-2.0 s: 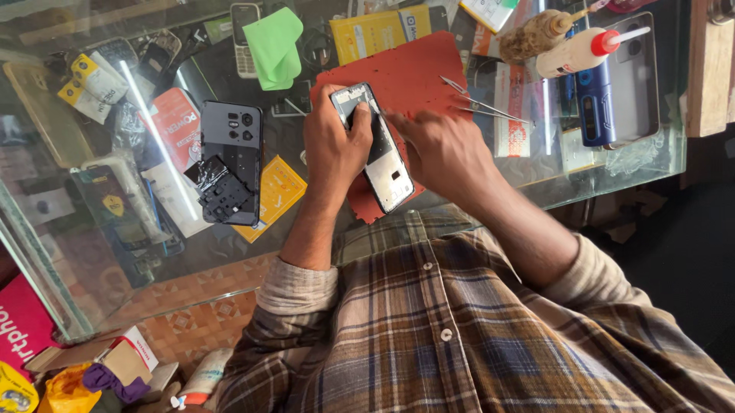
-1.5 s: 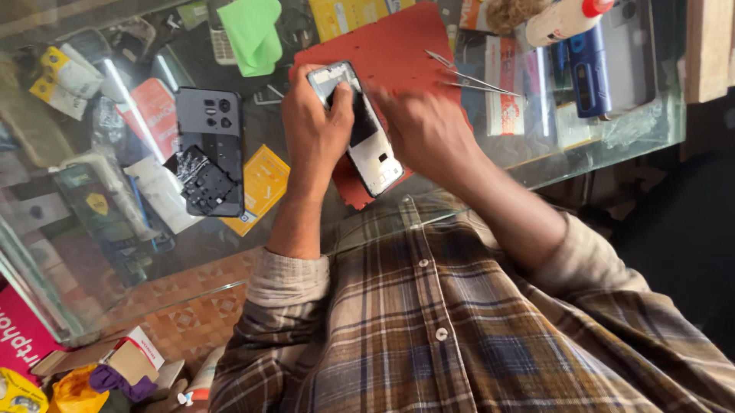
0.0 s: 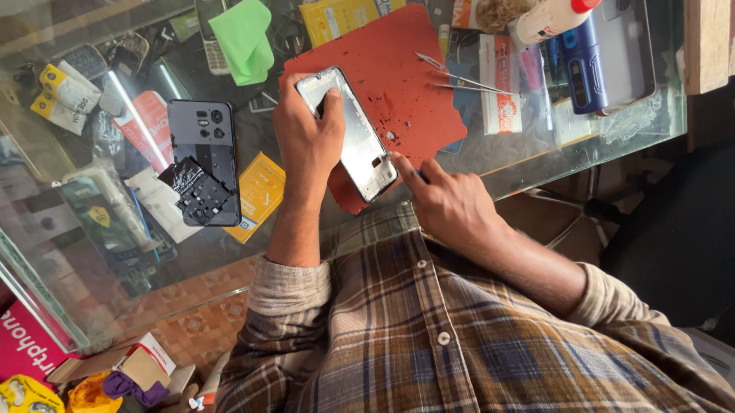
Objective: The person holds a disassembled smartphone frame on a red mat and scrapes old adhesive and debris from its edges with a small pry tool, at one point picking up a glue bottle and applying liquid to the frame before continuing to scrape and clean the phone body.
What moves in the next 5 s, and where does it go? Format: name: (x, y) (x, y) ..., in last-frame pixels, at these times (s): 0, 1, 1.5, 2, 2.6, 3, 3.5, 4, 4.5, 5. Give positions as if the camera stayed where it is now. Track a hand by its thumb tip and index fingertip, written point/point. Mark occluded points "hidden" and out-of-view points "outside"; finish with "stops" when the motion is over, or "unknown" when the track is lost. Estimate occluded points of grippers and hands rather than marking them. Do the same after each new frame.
blue-handled scraper knife: (413, 170) hidden hidden hidden (354, 76) hidden hidden hidden (394, 132) (400, 135)
right hand: (428, 199)/(400, 157) (378, 96)/(357, 65) (382, 108)/(359, 78) (375, 99)/(356, 63) (377, 98)/(354, 66) (364, 104)/(339, 64) (381, 112)/(355, 75) (389, 124)/(369, 91) (412, 150)/(381, 114) (413, 154)/(379, 116)

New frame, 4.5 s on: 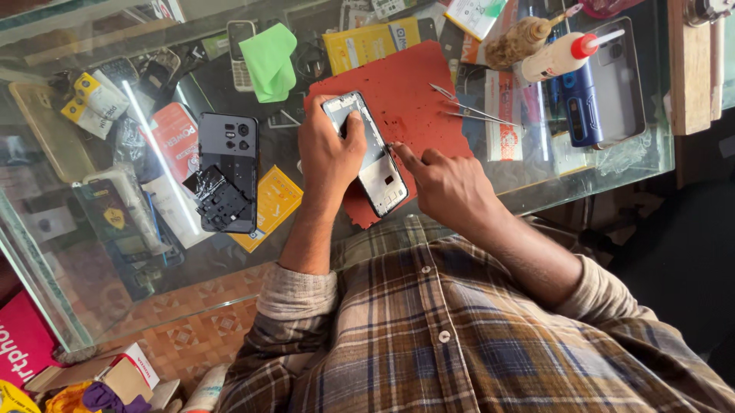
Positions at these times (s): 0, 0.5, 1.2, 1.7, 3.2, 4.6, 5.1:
disassembled smartphone frame: (365, 154) (365, 154) (365, 156) (364, 155) (372, 167) (355, 142) (361, 143)
blue-handled scraper knife: (404, 155) (410, 158) (382, 111) (383, 111) (395, 90) (419, 110) (400, 95)
left hand: (354, 112)/(343, 103) (354, 112)/(345, 104) (355, 113)/(345, 103) (354, 112)/(343, 103) (371, 133)/(364, 116) (352, 113)/(345, 100) (355, 112)/(346, 93)
right hand: (420, 172)/(393, 138) (421, 176)/(392, 140) (383, 129)/(363, 90) (387, 129)/(364, 89) (384, 113)/(387, 104) (431, 126)/(442, 108) (379, 93)/(377, 81)

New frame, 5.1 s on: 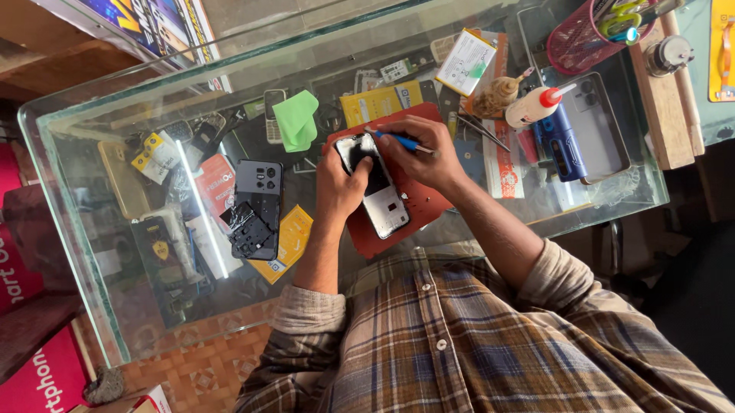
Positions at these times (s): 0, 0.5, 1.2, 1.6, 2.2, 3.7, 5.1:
disassembled smartphone frame: (372, 185) (373, 187) (373, 187) (368, 177) (365, 172) stops
blue-handled scraper knife: (404, 142) (414, 166) (418, 180) (446, 203) (452, 207) (444, 203) (466, 167)
metal tweezers: (485, 133) (485, 133) (485, 133) (485, 133) (485, 133) (485, 133) (421, 191)
left hand: (367, 158)/(359, 142) (368, 158)/(360, 144) (368, 160)/(360, 143) (361, 155)/(348, 137) (355, 157)/(338, 134) (356, 154)/(338, 133) (356, 147)/(338, 124)
right hand: (385, 141)/(384, 131) (401, 165)/(392, 150) (407, 187)/(402, 174) (434, 212)/(430, 199) (432, 213)/(427, 200) (428, 202)/(426, 194) (434, 196)/(425, 186)

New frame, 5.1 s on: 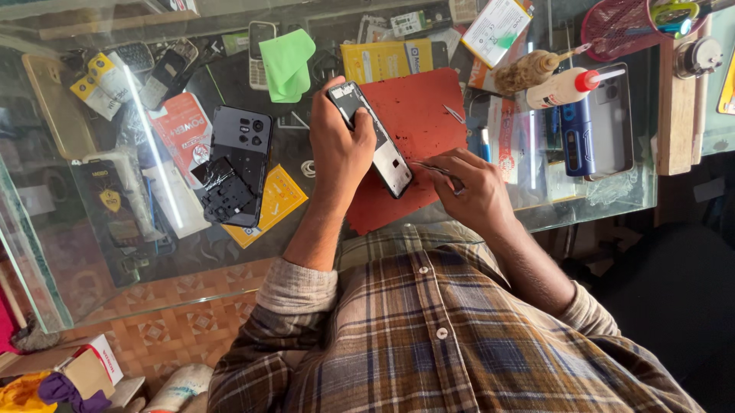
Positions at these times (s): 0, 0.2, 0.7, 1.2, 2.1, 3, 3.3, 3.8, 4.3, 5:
disassembled smartphone frame: (370, 139) (370, 138) (370, 139) (369, 138) (368, 138) (367, 139) (367, 139) (367, 140) (366, 144) (382, 169)
metal tweezers: (435, 171) (434, 174) (434, 176) (440, 187) (433, 182) (427, 179) (422, 179) (423, 176) (443, 175) (407, 134)
left hand: (357, 109)/(341, 79) (360, 108)/(342, 77) (358, 109)/(344, 79) (358, 110)/(343, 79) (357, 109)/(343, 78) (357, 111)/(346, 80) (356, 110)/(344, 80) (356, 110)/(345, 79) (358, 121)/(345, 86) (384, 139)/(381, 117)
right hand: (435, 174)/(427, 163) (429, 176)/(424, 169) (428, 177)/(419, 168) (426, 181)/(420, 175) (428, 185)/(424, 180) (424, 180)/(418, 174) (418, 178)/(415, 172) (422, 179)/(413, 171) (440, 180)/(433, 165) (399, 132)/(400, 123)

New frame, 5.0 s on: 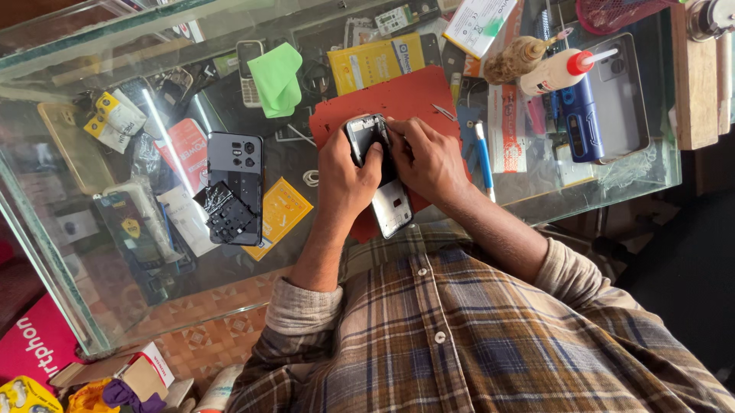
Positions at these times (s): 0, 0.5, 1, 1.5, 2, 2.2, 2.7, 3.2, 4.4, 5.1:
metal tweezers: (399, 138) (400, 135) (398, 136) (414, 194) hidden hidden hidden hidden (383, 136) (400, 176)
right hand: (392, 135)/(392, 125) (400, 143)/(397, 126) (405, 151)/(399, 135) (423, 216)/(416, 195) (396, 153)/(395, 133) (391, 137)/(386, 119) (391, 142)/(386, 118) (399, 160)/(395, 142) (389, 143)/(383, 117) (394, 153)/(395, 135)

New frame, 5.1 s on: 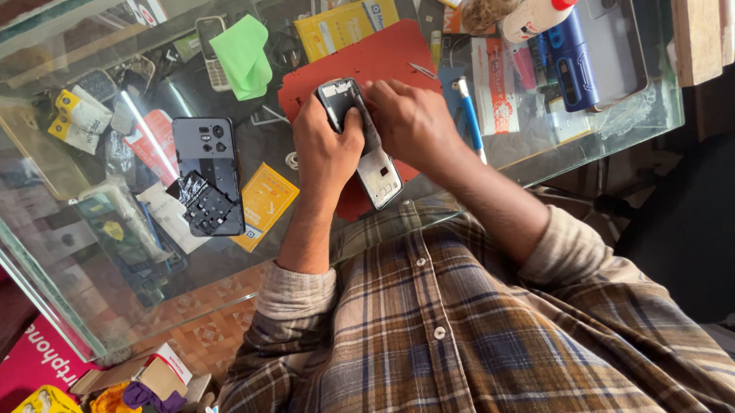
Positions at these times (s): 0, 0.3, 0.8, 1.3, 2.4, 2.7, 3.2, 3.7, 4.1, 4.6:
disassembled smartphone frame: (359, 143) (360, 143) (357, 142) (324, 132) (347, 177) (349, 178) (347, 182) (346, 184) (339, 180) (312, 139)
metal tweezers: (385, 145) (394, 162) (409, 190) (402, 132) (391, 142) (396, 139) (407, 169) (401, 155) (395, 146) (390, 132)
left hand: (352, 109)/(344, 92) (352, 107)/(343, 92) (347, 110)/(339, 90) (320, 133)/(265, 122) (362, 176)/(319, 150) (363, 176)/(323, 150) (362, 178)/(323, 154) (360, 180)/(316, 160) (349, 174)/(307, 150) (310, 140)/(281, 101)
right hand: (376, 120)/(375, 101) (372, 111)/(372, 97) (423, 203)/(413, 189) (403, 138)/(405, 129) (401, 146)/(392, 133) (405, 151)/(397, 137) (415, 180)/(403, 158) (412, 179)/(403, 157) (404, 163)/(395, 145) (402, 142)/(389, 129)

